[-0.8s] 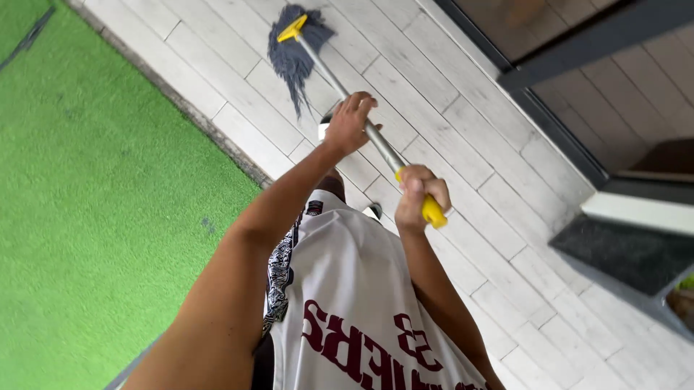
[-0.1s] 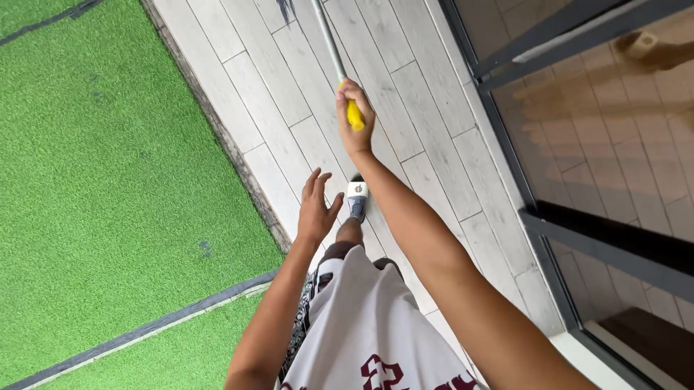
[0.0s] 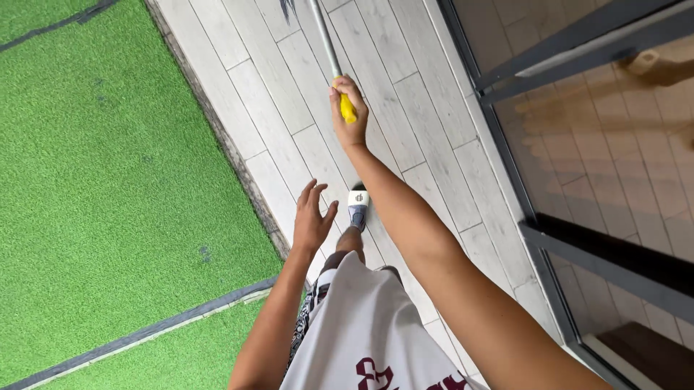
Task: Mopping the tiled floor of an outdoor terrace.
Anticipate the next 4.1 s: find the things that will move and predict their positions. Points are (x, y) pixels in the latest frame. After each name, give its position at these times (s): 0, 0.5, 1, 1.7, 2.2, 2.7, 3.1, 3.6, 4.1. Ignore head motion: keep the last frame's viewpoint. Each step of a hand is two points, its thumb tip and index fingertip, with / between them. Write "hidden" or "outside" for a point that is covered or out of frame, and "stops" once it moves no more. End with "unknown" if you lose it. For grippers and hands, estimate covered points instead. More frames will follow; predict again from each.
gray string mop with silver pole and yellow grip: (325, 41) (408, 66) (509, 278) (545, 322) (498, 134) outside outside outside outside
left hand: (338, 205)/(325, 186) (402, 202)/(396, 178) (518, 291)/(502, 287) (548, 371)/(549, 363) (499, 184)/(501, 171) (519, 60)/(513, 50) outside outside outside
right hand: (334, 90)/(337, 92) (454, 151)/(451, 154) outside outside (589, 295)/(580, 307) (577, 75)/(569, 92) outside outside outside

